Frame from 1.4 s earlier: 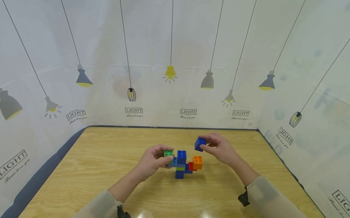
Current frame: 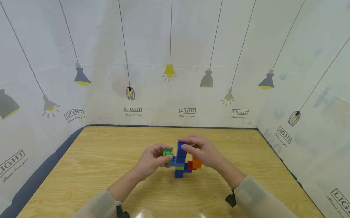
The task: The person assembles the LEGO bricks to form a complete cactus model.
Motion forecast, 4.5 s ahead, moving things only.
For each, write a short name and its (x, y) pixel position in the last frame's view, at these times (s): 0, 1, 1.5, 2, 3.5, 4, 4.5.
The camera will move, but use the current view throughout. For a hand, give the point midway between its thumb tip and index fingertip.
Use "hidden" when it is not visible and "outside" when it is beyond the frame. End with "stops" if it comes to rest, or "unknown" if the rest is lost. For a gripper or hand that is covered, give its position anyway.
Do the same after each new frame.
blue square LEGO brick: (182, 148) (182, 149) (182, 149) (182, 149) (182, 149) (181, 144) (180, 136)
multicolored LEGO cactus model: (180, 165) (181, 166) (180, 166) (180, 166) (180, 165) (180, 163) (180, 157)
right hand: (180, 143) (180, 143) (180, 143) (180, 144) (197, 156) (195, 157) (193, 153)

